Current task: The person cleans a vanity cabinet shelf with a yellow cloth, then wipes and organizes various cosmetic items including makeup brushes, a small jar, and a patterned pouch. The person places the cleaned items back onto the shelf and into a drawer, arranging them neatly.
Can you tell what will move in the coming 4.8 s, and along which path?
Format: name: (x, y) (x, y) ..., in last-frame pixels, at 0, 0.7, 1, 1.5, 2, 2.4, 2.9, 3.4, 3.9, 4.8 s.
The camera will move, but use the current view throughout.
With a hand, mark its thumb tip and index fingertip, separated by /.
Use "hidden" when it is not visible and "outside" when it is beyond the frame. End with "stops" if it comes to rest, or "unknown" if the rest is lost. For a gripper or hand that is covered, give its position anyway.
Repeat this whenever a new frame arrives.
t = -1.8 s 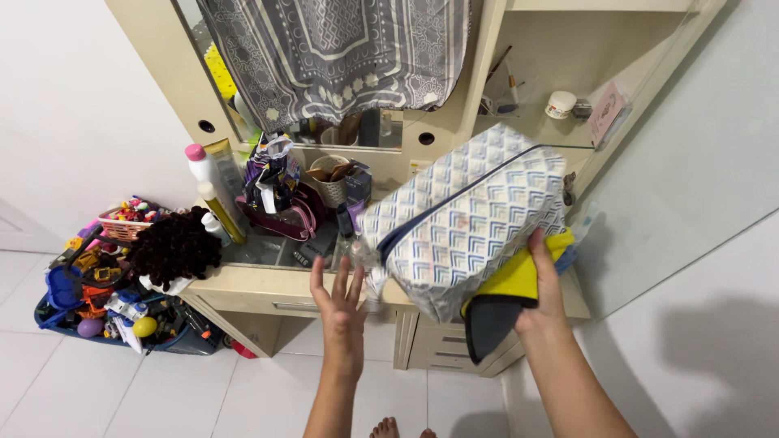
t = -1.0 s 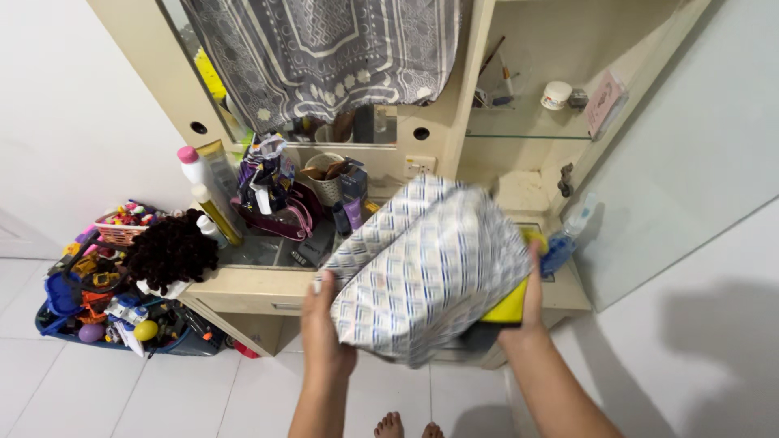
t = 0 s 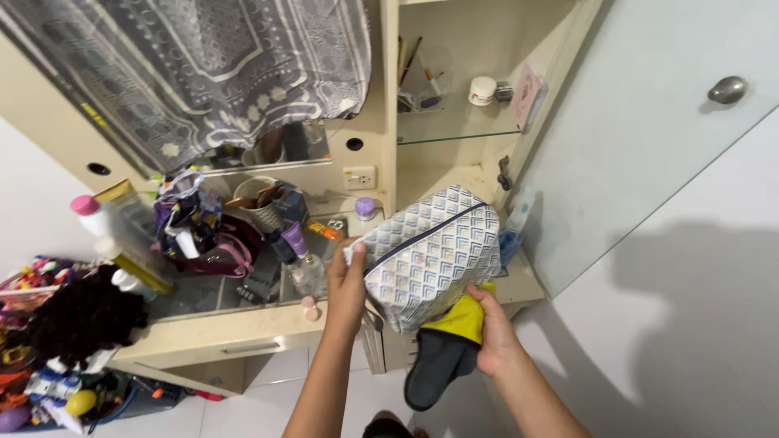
blue and white patterned zip pouch: (428, 255) (461, 193) (462, 185) (452, 174) (445, 167) (446, 178) stops
yellow and gray cloth: (448, 343) (441, 249) (441, 245) (465, 209) (465, 200) (465, 222) (454, 228) (408, 208) (395, 265) (354, 297)
left hand: (361, 247)/(366, 240) (429, 166)/(422, 154) (430, 147)/(420, 130) (429, 182)/(430, 146) (429, 179)/(432, 148) (441, 214)/(456, 195) (424, 225)/(420, 205) (408, 215)/(400, 219) (356, 228)/(362, 237) (284, 277)/(273, 267)
right hand: (468, 285)/(443, 287) (457, 224)/(445, 223) (449, 214)/(450, 215) (456, 197)/(467, 186) (456, 187)/(475, 173) (461, 221)/(470, 214) (446, 218)/(451, 211) (416, 201)/(411, 193) (431, 239)/(420, 224) (374, 260)/(344, 265)

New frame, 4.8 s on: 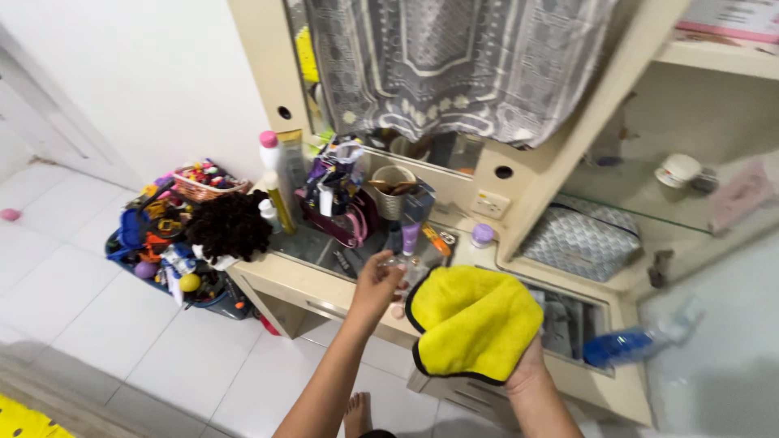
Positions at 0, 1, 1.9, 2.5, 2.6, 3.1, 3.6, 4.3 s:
yellow and gray cloth: (475, 324) (470, 232) (576, 300) stops
dark printed plastic package: (333, 176) (366, 159) (512, 333) (494, 317) (497, 315) (503, 349) (489, 325) (519, 321)
left hand: (402, 270)/(393, 255) (354, 185)/(346, 176) (502, 325)/(500, 310) (507, 331)/(473, 296) (501, 323)/(485, 291) (498, 312)/(506, 293) (464, 274)/(465, 266) (517, 299)/(508, 275)
right hand: (506, 296)/(472, 287) (476, 240)/(472, 231) (530, 320)/(522, 312) (510, 327)/(512, 322) (503, 328)/(512, 325) (517, 314)/(523, 307) (519, 314)/(526, 318) (543, 283)/(542, 283)

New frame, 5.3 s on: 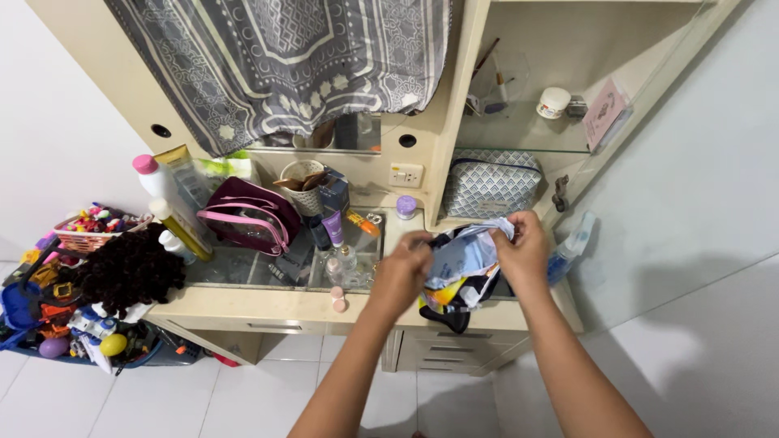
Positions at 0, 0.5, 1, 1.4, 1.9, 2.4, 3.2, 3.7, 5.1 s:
dark printed plastic package: (463, 270) (438, 268) (443, 273) (445, 282) (363, 294) (278, 269) (245, 254) stops
light blue wrapped pads: hidden hidden hidden hidden hidden (282, 277) (347, 207) (471, 210) (550, 133)
left hand: (426, 262)/(420, 262) (426, 265)/(379, 223) (416, 279)/(402, 225) (415, 285)/(428, 236) (316, 300)/(338, 287) (239, 282)/(233, 247) (268, 181)/(269, 163) (426, 171)/(431, 169) (549, 131)/(551, 97)
right hand: (492, 229)/(504, 221) (464, 265)/(469, 237) (469, 253)/(483, 236) (428, 282)/(421, 253) (347, 308)/(354, 288) (266, 277)/(249, 258) (327, 184)/(332, 175) (478, 185)/(482, 177) (571, 127)/(577, 109)

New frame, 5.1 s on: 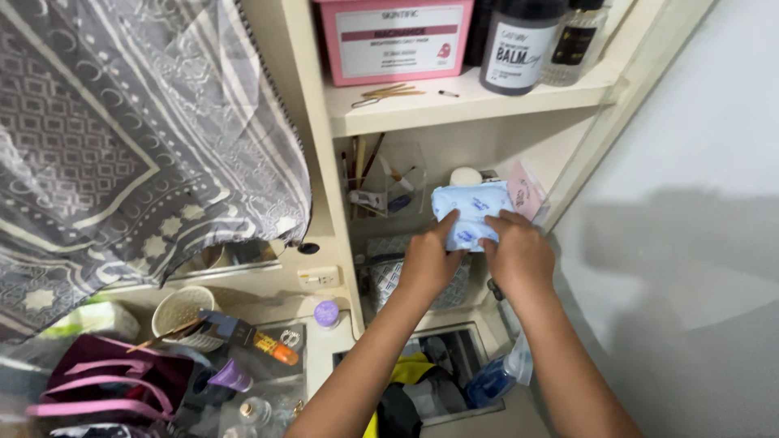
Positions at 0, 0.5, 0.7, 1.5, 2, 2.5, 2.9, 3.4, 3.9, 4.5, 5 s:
small clear perfume bottles: (250, 417) (250, 417) (250, 417) (256, 414) (134, 426) outside outside stops
small dark bottle: (214, 388) (214, 388) (214, 388) (214, 388) (214, 388) (214, 388) (197, 390) (171, 393) hidden hidden hidden
purple cosmetic tube: (231, 376) (231, 376) (231, 376) (231, 376) (231, 376) (231, 376) (231, 376) (231, 376) (231, 376) (178, 430) hidden
dark blue-gray box: (231, 330) (231, 330) (231, 330) (231, 330) (231, 330) (231, 330) (231, 330) (231, 330) (231, 330) (231, 330) (294, 303)
left hand: (460, 250)/(455, 210) (452, 272)/(440, 233) (360, 316)/(359, 289) outside outside outside outside outside outside outside outside
right hand: (484, 243)/(487, 220) (484, 238)/(492, 219) (387, 283)/(387, 274) (243, 437)/(249, 406) outside/(133, 427) outside (169, 400)/(175, 375) (161, 408)/(159, 381) (238, 412)/(256, 381) outside/(166, 417) (294, 300)/(332, 296)

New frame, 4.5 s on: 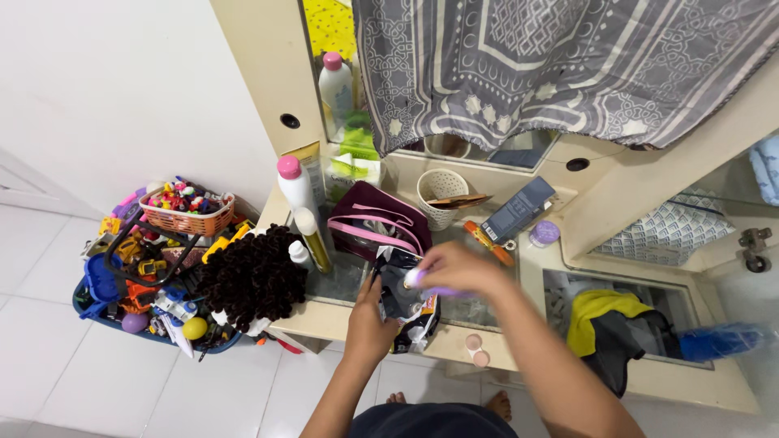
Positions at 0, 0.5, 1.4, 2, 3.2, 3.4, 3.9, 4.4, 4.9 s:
dark printed plastic package: (407, 299) (396, 304) (392, 323) (385, 304) (386, 319) (394, 326) (419, 320) (444, 293) (459, 286)
purple cosmetic tube: (438, 283) hidden hidden hidden hidden hidden hidden (453, 287) (453, 287)
dark blue-gray box: (517, 211) (507, 215) (381, 278) (464, 251) stops
small purple-lidded jar: (544, 234) (544, 234) (544, 234) (530, 226) hidden hidden hidden hidden hidden
left hand: (393, 320)/(376, 277) (378, 325)/(361, 283) (380, 323)/(360, 276) (366, 319)/(358, 277) (365, 309)/(359, 283) (364, 296)/(359, 268) (403, 323)/(383, 275) (438, 274)/(442, 240) (459, 294)/(458, 265)
right hand: (419, 281)/(423, 270) (512, 212)/(545, 219) (383, 284)/(393, 257) (530, 230)/(532, 206) (390, 324)/(386, 289) (397, 331)/(389, 293) (426, 318)/(426, 293) (453, 289)/(462, 266) (466, 364)/(480, 342)

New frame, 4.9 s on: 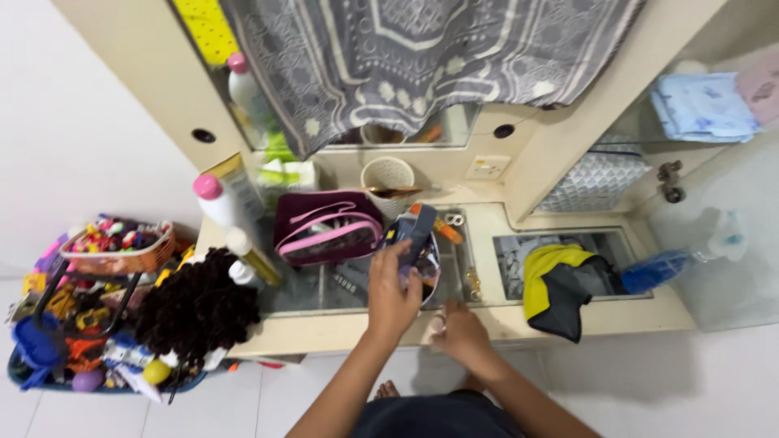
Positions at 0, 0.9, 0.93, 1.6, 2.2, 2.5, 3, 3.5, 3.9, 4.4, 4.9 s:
blue and white patterned zip pouch: (593, 181) (593, 181) (593, 181) (593, 181) (593, 181) (593, 181) (591, 166) (604, 162) (605, 148) (603, 169) (603, 169)
dark printed plastic package: (415, 262) (399, 265) stops
pink contact lens case: (437, 325) (623, 118) stops
left hand: (411, 271)/(406, 242) (538, 197)/(540, 167) (535, 195)/(535, 166) (473, 246)/(466, 219) (489, 242)/(488, 221) (553, 212)/(555, 184) (581, 197)/(583, 173) (574, 200)/(580, 167) (601, 200)/(599, 159) (563, 255)/(547, 230) (553, 266)/(543, 260)
right hand: (437, 334)/(448, 310) (644, 121)/(639, 101) (644, 120)/(642, 99) (462, 181)/(455, 174) (511, 203)/(514, 198) (589, 174)/(589, 173) (588, 149)/(589, 140) (581, 170)/(585, 163) (594, 157)/(591, 155) (608, 171)/(610, 185) (569, 252)/(573, 244)

